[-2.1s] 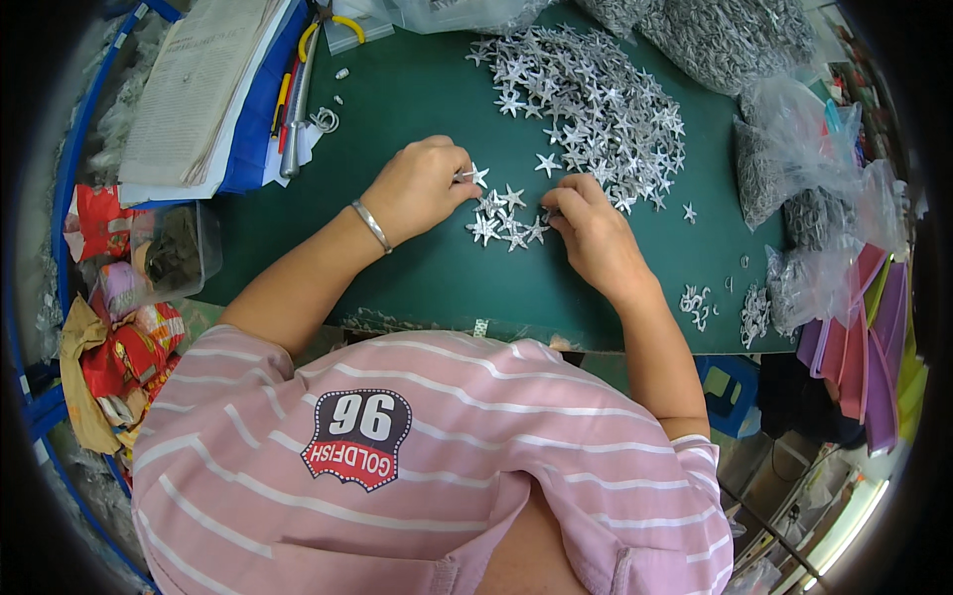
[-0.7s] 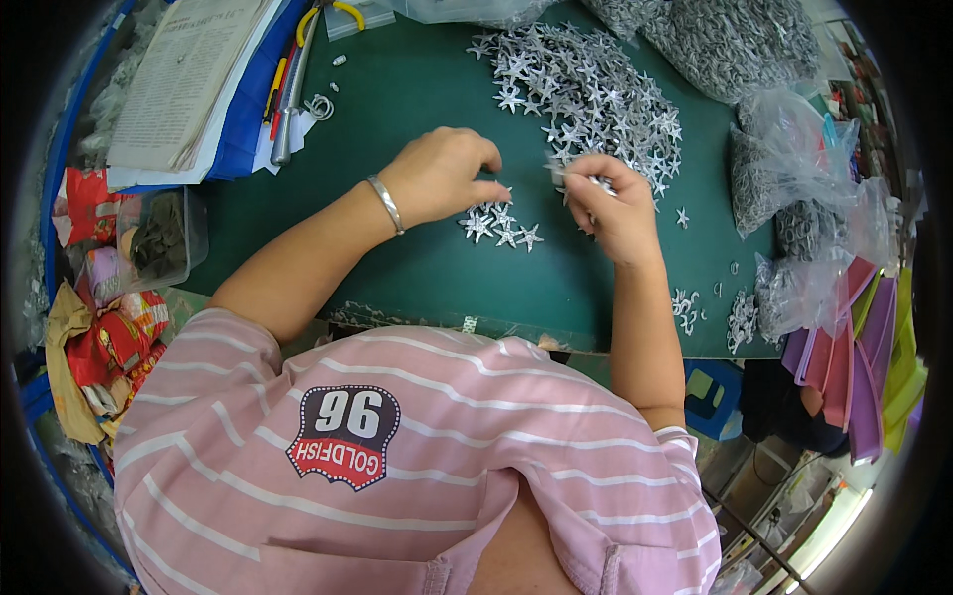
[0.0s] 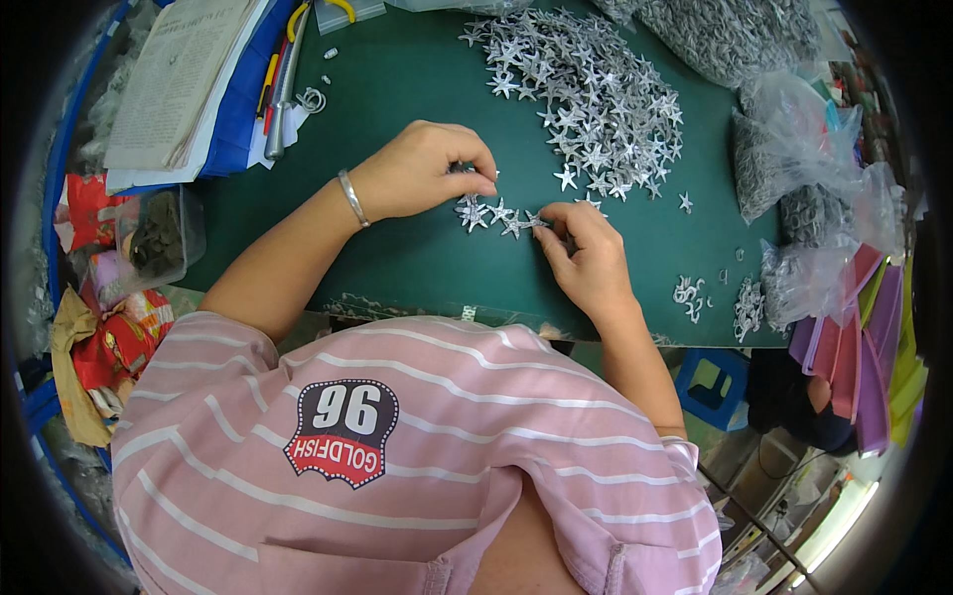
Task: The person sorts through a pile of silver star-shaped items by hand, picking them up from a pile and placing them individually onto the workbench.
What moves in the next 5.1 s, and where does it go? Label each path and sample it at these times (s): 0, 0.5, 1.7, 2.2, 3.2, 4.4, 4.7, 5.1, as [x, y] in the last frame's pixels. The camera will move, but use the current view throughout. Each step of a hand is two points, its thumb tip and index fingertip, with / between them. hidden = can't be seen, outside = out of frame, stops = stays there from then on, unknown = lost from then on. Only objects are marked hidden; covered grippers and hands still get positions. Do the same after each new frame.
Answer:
handful of silver stars: [569, 239] [551, 254] [531, 248] [547, 264] [532, 252] [526, 194] [531, 186] [543, 172]
silver star: hidden hidden [496, 177] [496, 177] [496, 177] [496, 177] [496, 177] [500, 155]
left hand: [484, 187]/[485, 174] [489, 185]/[489, 177] [467, 208]/[461, 187] [433, 199]/[439, 191] [453, 210]/[452, 199] [468, 220]/[463, 200] [469, 240]/[470, 223] [440, 163]/[436, 154]
right hand: [539, 232]/[547, 216] [535, 244]/[539, 232] [505, 248]/[517, 239] [527, 257]/[533, 253] [518, 250]/[521, 236] [502, 191]/[507, 188] [506, 181]/[512, 178] [511, 166]/[511, 171]

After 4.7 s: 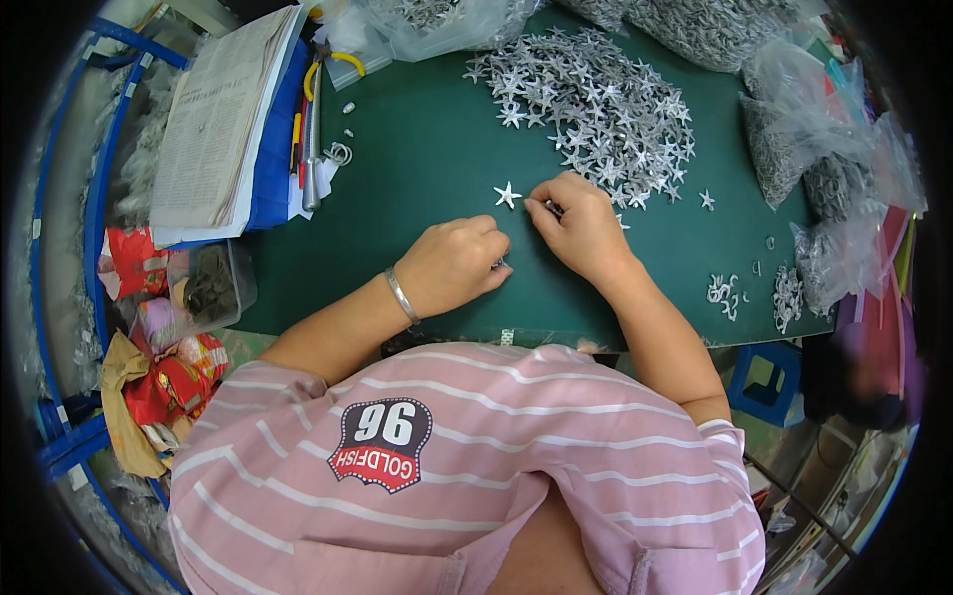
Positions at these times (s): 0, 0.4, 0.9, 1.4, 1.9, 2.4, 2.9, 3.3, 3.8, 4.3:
handful of silver stars: [552, 208] [561, 194] [589, 190] [522, 164] hidden hidden hidden hidden hidden hidden
left hand: [501, 267]/[499, 251] [464, 198]/[460, 190] [471, 235]/[462, 219] [468, 250]/[468, 232] [442, 117]/[425, 115] [571, 131]/[585, 109] [503, 219]/[509, 204] [495, 231]/[501, 215] [510, 253]/[508, 247] [502, 226]/[501, 216]
right hand: [528, 207]/[533, 204] [530, 193]/[531, 196] [592, 140]/[584, 162] [507, 108]/[507, 128] outside [615, 217]/[617, 185] [599, 243]/[598, 227] [583, 239]/[587, 230] [569, 291]/[571, 284] [579, 251]/[583, 246]

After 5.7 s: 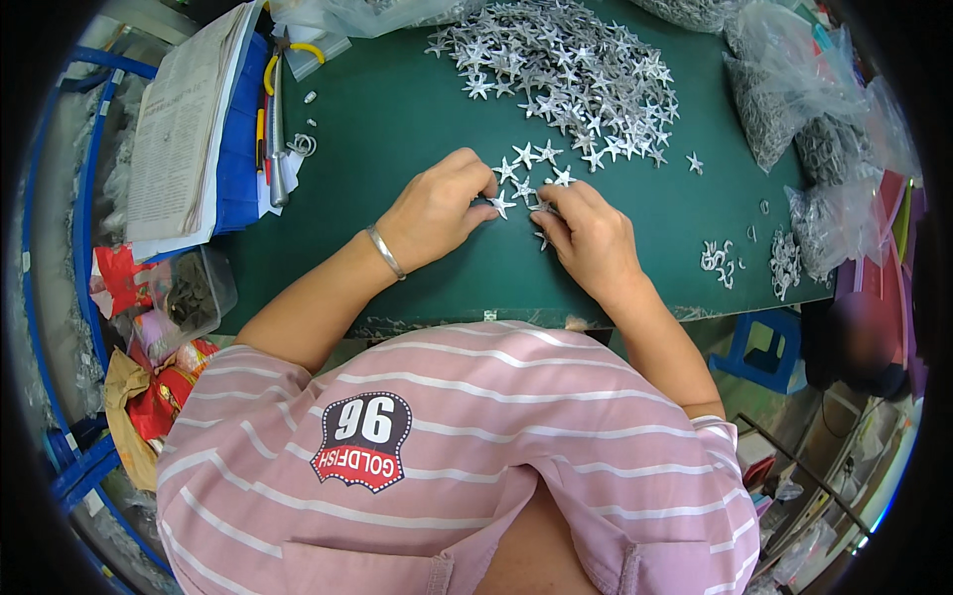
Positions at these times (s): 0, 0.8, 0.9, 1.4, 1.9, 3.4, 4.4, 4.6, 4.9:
handful of silver stars: hidden [454, 160] [476, 174] hidden hidden [400, 145] [475, 157] [469, 165] [460, 177]
silver star: [548, 152] [548, 152] [548, 152] [548, 152] [548, 152] [548, 152] [548, 152] [541, 153] [545, 186]
left hand: [489, 210]/[491, 193] [491, 172]/[484, 168] [498, 185]/[493, 170] [487, 173]/[482, 164] [461, 181]/[461, 172] [393, 121]/[400, 131] [507, 170]/[501, 159] [520, 166]/[522, 151] [489, 151]/[483, 157]
right hand: [540, 215]/[549, 208] [539, 234]/[544, 224] [540, 238]/[548, 231] [552, 191]/[549, 187] [547, 211]/[545, 203] [552, 197]/[556, 189] [583, 158]/[574, 148] [556, 163]/[557, 149] [584, 187]/[581, 177]

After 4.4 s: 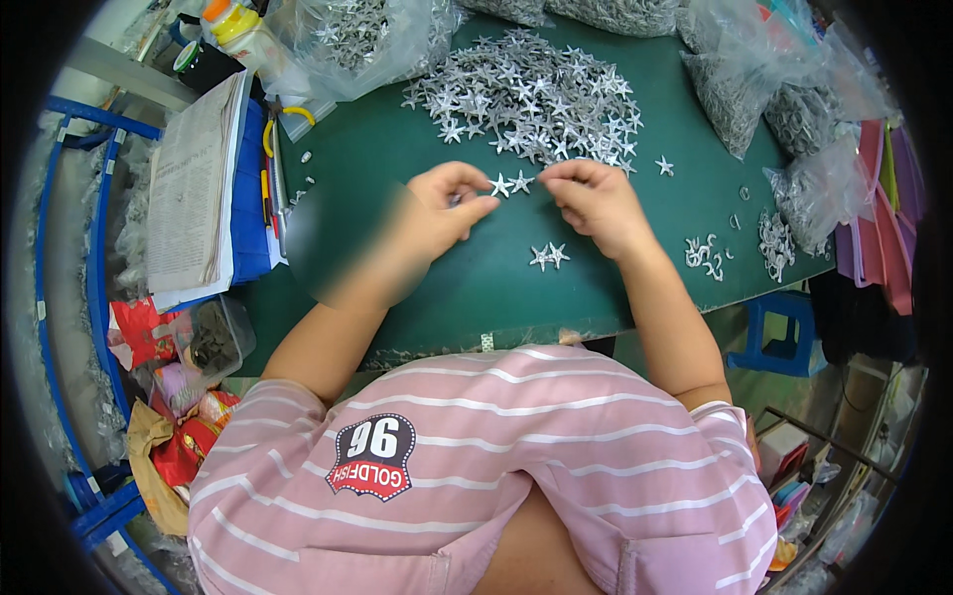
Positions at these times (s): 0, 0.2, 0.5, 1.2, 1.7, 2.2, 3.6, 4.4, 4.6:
handful of silver stars: [457, 196] [452, 204] [445, 216] hidden hidden [462, 195] hidden [527, 255] [519, 252]
silver star: [521, 181] [518, 184] [524, 213] hidden hidden hidden hidden hidden hidden
left hand: [487, 204]/[481, 194] [500, 198]/[500, 185] [467, 189]/[462, 195] [540, 172]/[545, 156] [520, 201]/[516, 190] [484, 171]/[485, 175] [516, 190]/[513, 184] [528, 263]/[532, 243] [520, 257]/[521, 238]
right hand: [554, 182]/[546, 174] [532, 191]/[533, 178] [559, 209]/[556, 200] [580, 183]/[581, 174] [568, 212]/[578, 212] [563, 222]/[577, 214] [588, 213]/[591, 207] [564, 268]/[563, 250] [556, 258]/[558, 243]

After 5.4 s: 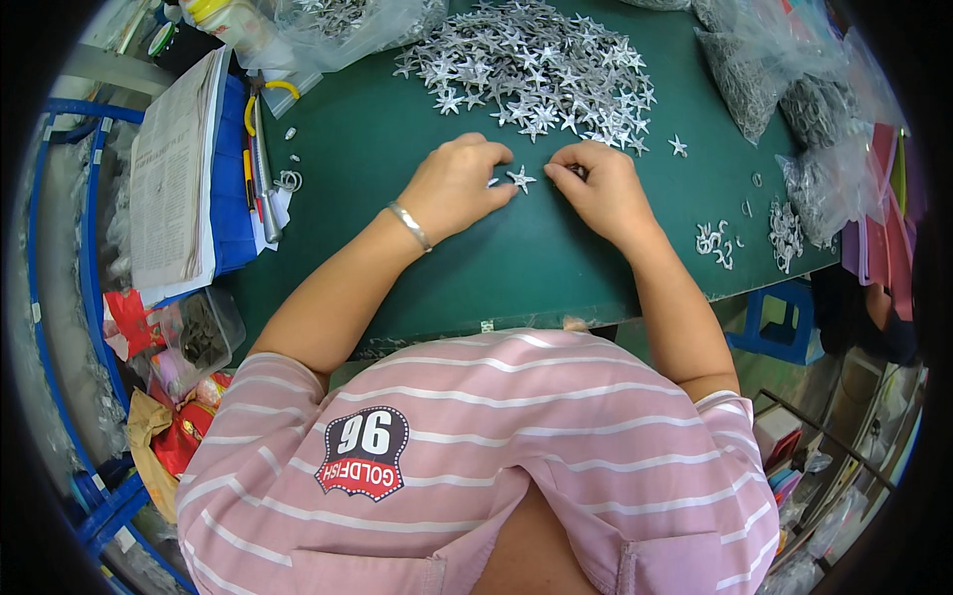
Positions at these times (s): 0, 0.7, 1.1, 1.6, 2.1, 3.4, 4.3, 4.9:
pile of silver stars: [533, 71] [533, 71] [533, 71] [533, 71] [521, 68] [512, 181] [534, 193] [498, 114]
open clear plastic bag of stars: [343, 25] [343, 25] [343, 25] [357, 1] outside outside stops
left hand: [503, 184]/[503, 165] [495, 191]/[491, 180] [344, 0]/[345, 12] [312, 39]/[302, 44] outside [401, 60]/[416, 63] [477, 166]/[477, 110] [506, 191]/[504, 134]
right hand: [552, 170]/[557, 172] [536, 188]/[535, 170] [373, 25]/[388, 46] outside [579, 53]/[577, 32] [474, 39]/[471, 37] [619, 164]/[631, 133] [533, 187]/[541, 120]

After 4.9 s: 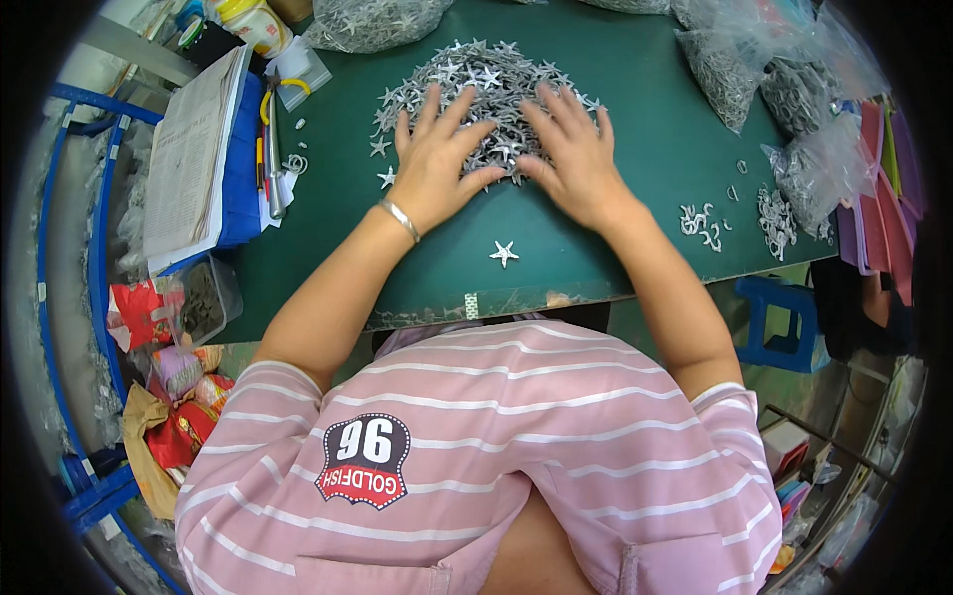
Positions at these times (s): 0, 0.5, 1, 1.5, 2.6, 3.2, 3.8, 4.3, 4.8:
left hand: [496, 179]/[494, 125] [475, 246]/[483, 226] [492, 237]/[491, 223] [487, 228]/[487, 211] [501, 222]/[499, 205] [471, 206]/[476, 200] [489, 247]/[491, 240] [414, 183]/[416, 186] [473, 220]/[469, 208]
right hand: [521, 175]/[528, 112] [530, 245]/[517, 222] [546, 236]/[545, 224] [548, 226]/[555, 218] [639, 182]/[614, 173] [516, 237]/[516, 230] [532, 228]/[539, 228] [519, 255]/[525, 246] [502, 216]/[511, 199]

